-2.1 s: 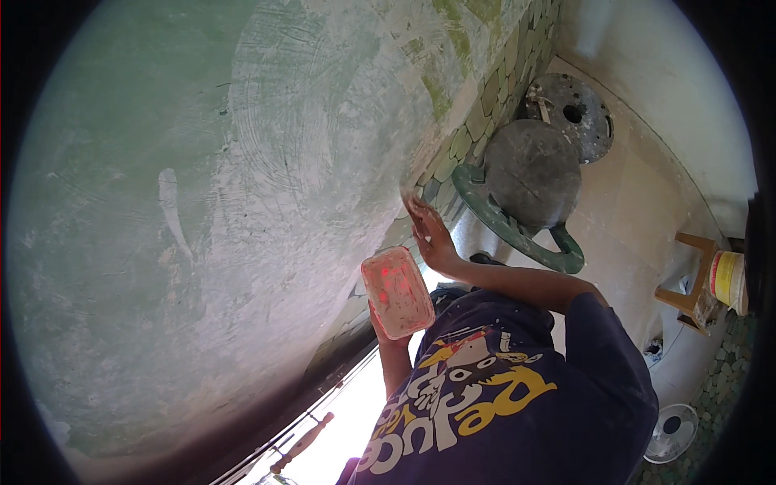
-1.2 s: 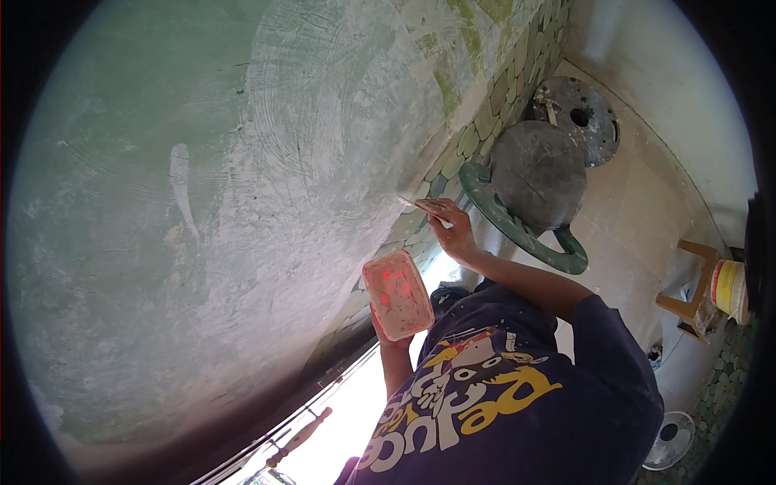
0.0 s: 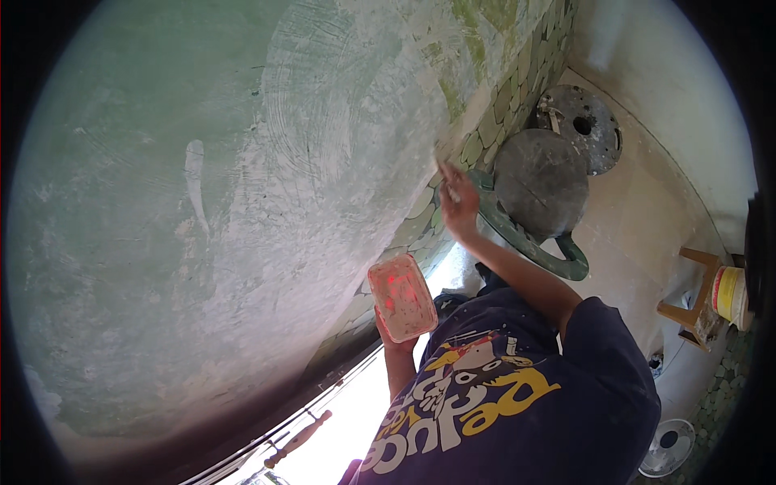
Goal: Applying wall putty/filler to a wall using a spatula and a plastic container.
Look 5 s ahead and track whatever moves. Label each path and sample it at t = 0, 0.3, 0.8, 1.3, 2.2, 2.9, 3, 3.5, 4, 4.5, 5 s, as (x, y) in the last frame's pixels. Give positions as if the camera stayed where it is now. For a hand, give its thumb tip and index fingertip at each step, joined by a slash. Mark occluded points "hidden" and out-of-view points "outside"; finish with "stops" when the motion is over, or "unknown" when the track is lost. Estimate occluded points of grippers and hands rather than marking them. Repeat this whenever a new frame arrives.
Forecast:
red plastic putty container: (403, 297) (397, 295) (403, 292) (398, 293) (406, 279) (406, 277) (411, 268) (409, 251) (383, 262) (363, 269) (382, 272)
flat red putty spatula: (445, 167) (464, 158) (411, 201) (435, 162) (425, 189) (438, 215) (456, 213) (485, 230) (414, 263) (427, 275) (438, 254)
left hand: (375, 301)/(398, 282) (372, 298)/(397, 278) (374, 296)/(399, 276) (370, 297)/(398, 278) (378, 279)/(407, 262) (368, 273)/(392, 252) (371, 266)/(398, 247) (364, 247)/(393, 226) (351, 261)/(381, 220) (348, 268)/(375, 222) (345, 287)/(356, 227)
right hand: (456, 175)/(449, 161) (460, 166)/(456, 147) (422, 213)/(415, 193) (439, 175)/(432, 153) (425, 197)/(415, 175) (446, 216)/(436, 196) (465, 211)/(457, 188) (506, 232)/(497, 196) (433, 282)/(400, 254) (435, 287)/(428, 258) (455, 268)/(444, 245)

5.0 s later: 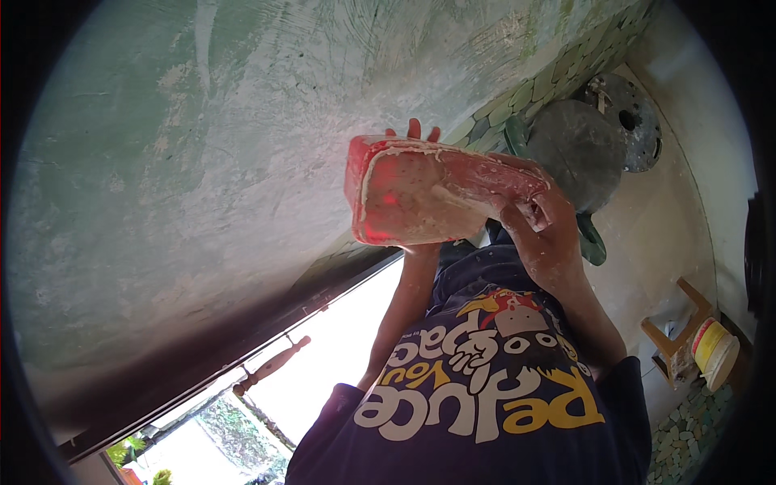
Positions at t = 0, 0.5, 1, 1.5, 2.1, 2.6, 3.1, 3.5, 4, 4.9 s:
red plastic putty container: (410, 192) (433, 196) (437, 189) (449, 193) (453, 192) (455, 181) (437, 193) (430, 205) stops
flat red putty spatula: (487, 186) (503, 192) (490, 193) (502, 193) (494, 196) (500, 194) (510, 172) (558, 86) (520, 29) (503, 41)
left hand: (364, 199)/(389, 135) (358, 201)/(407, 163) (370, 201)/(411, 164) (383, 198)/(423, 169) (391, 178)/(432, 159) (408, 172)/(448, 166) (383, 191)/(437, 172) (382, 205)/(431, 188) stops
right hand: (503, 207)/(496, 177) (521, 206)/(514, 178) (500, 206)/(509, 182) (494, 201)/(492, 176) (493, 205)/(482, 178) (508, 201)/(502, 176) (540, 171)/(527, 159) (580, 105)/(582, 86) (525, 61)/(533, 41) (507, 58)/(510, 24)

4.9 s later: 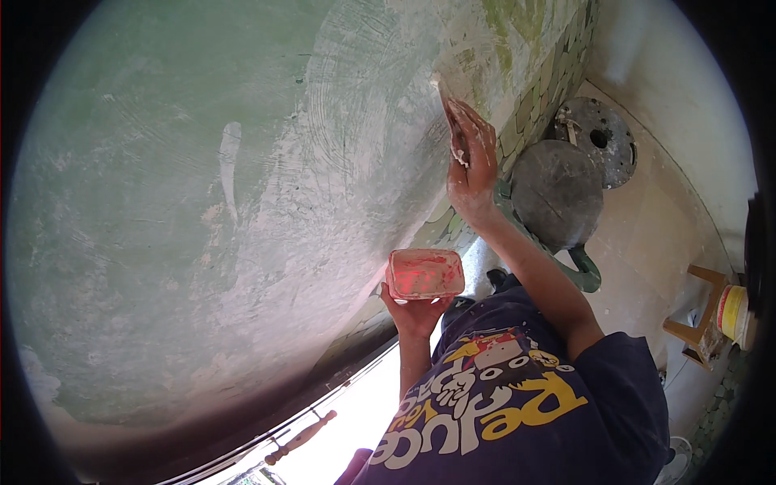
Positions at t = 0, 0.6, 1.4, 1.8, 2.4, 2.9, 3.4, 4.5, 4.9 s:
flat red putty spatula: (452, 124) (441, 133) (435, 146) (432, 151) (432, 178) (461, 127) (435, 140) (389, 198) (443, 120)
right hand: (460, 138)/(454, 107) (451, 153)/(447, 120) (445, 175)/(441, 136) (442, 172)/(438, 134) (437, 197)/(431, 164) (461, 148)/(460, 120) (441, 159)/(439, 129) (402, 217)/(393, 186) (436, 149)/(438, 114)

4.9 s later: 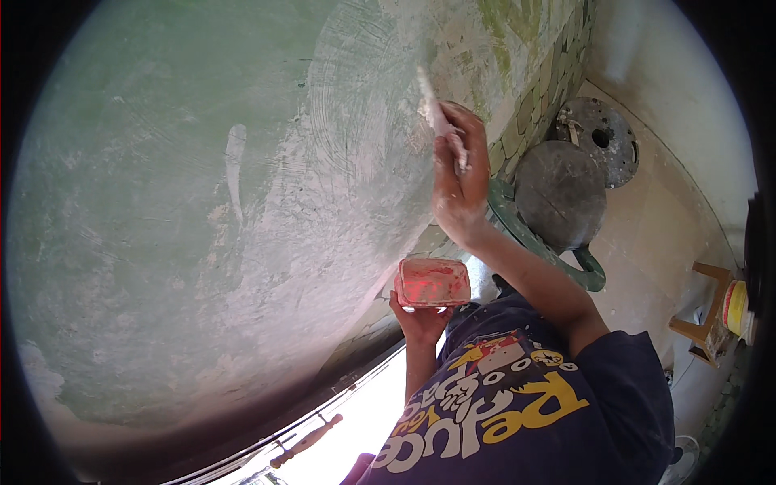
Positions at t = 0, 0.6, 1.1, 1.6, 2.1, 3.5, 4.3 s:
flat red putty spatula: (443, 121) (405, 149) (387, 182) (442, 197) (479, 119) (457, 138) (428, 161)
right hand: (436, 150)/(438, 115) (402, 182)/(402, 140) (397, 207)/(383, 179) (448, 218)/(432, 208) (481, 143)/(479, 119) (472, 154)/(463, 136) (444, 172)/(430, 154)

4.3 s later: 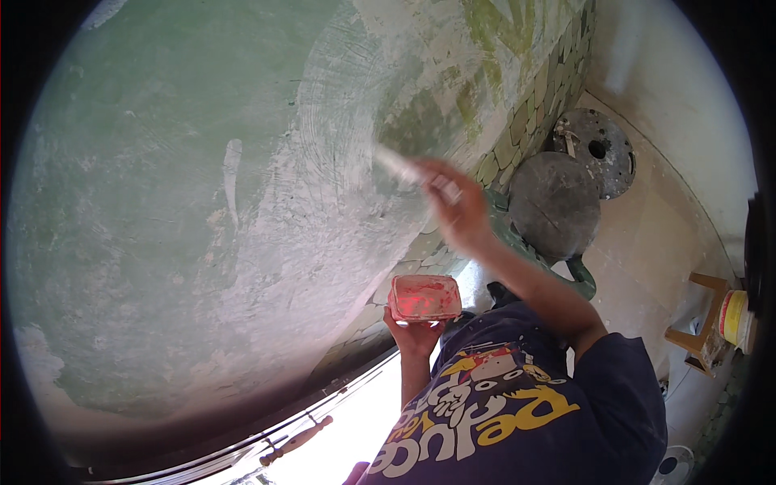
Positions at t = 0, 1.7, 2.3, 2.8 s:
flat red putty spatula: (415, 172) (505, 132) (460, 199) (503, 136)
right hand: (430, 183)/(417, 165) (504, 146)/(501, 133) (473, 201)/(468, 191) (508, 145)/(503, 135)

